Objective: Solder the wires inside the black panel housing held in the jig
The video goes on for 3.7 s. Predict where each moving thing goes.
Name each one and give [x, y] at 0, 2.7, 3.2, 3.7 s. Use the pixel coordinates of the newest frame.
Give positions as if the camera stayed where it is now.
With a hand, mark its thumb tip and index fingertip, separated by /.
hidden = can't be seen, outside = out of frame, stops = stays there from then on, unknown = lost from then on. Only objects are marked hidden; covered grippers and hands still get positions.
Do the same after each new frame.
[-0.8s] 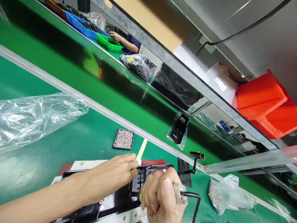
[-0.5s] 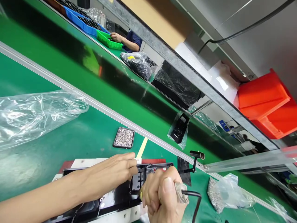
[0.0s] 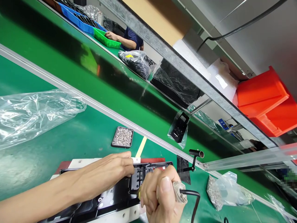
right hand: [166, 171]/[158, 195] [168, 167]/[164, 198] stops

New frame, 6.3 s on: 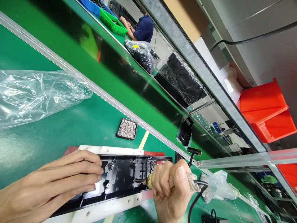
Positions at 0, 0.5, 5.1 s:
right hand: [181, 161]/[173, 187] [180, 163]/[173, 188] [173, 166]/[170, 189]

